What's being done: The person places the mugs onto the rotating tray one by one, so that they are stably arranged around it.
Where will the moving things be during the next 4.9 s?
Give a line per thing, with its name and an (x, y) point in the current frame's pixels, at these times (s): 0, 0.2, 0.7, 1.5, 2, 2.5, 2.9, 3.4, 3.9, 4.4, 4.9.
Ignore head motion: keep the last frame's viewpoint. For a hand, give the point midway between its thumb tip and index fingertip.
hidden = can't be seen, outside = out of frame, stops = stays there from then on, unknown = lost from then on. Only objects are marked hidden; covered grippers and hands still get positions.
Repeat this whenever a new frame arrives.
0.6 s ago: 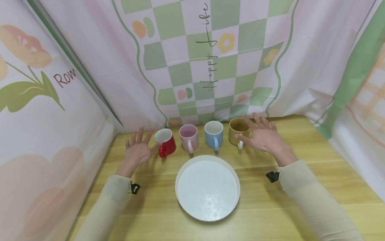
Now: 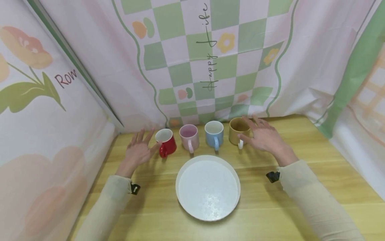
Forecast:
left hand: (165, 135) (165, 135) (165, 136) (165, 141) (165, 145) (168, 147) (169, 150) (170, 154) (173, 159) (176, 162) (177, 165)
right hand: (248, 125) (248, 125) (247, 127) (246, 128) (245, 129) (244, 130) (243, 131) (242, 132) (240, 134) (238, 135) (236, 136)

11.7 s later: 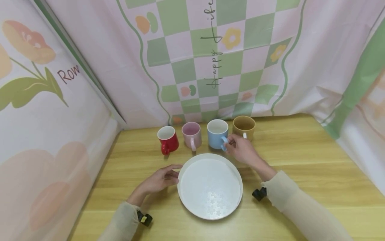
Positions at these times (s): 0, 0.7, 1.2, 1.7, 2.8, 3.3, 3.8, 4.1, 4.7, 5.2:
light blue mug: (218, 134) (213, 137) (207, 142) (201, 150) (194, 164) stops
right hand: (233, 144) (232, 149) (227, 155) (223, 162) (219, 172) (219, 173) (216, 171) (217, 169) (216, 163) (216, 160)

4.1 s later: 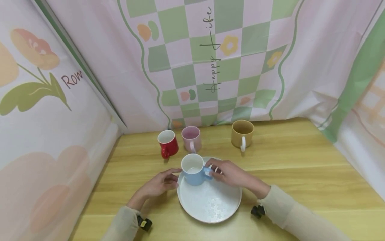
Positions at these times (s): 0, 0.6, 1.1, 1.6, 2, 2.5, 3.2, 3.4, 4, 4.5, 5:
right hand: (216, 172) (216, 165) (215, 163) (216, 161) (220, 158) (226, 154) (232, 149) (233, 148) (240, 144) (246, 141) (252, 140)

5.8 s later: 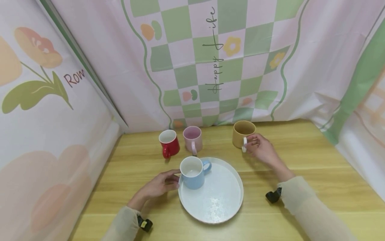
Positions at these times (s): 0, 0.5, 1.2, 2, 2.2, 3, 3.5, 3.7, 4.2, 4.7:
mustard mug with white handle: (244, 135) (244, 134) (245, 134) (244, 134) (245, 134) (245, 135) (242, 137) (240, 138) (236, 141) (231, 146)
right hand: (254, 142) (257, 142) (255, 143) (255, 144) (255, 144) (257, 145) (256, 148) (256, 148) (254, 153) (251, 157)

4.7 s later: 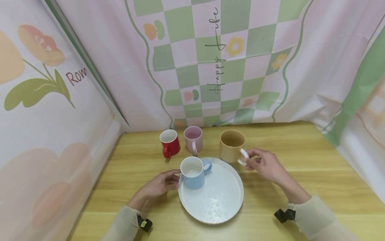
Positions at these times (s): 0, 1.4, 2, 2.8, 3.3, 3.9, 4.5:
mustard mug with white handle: (232, 147) (224, 162) (219, 166) stops
right hand: (252, 158) (248, 174) (244, 177) (241, 177) (239, 174) (241, 171) (243, 170)

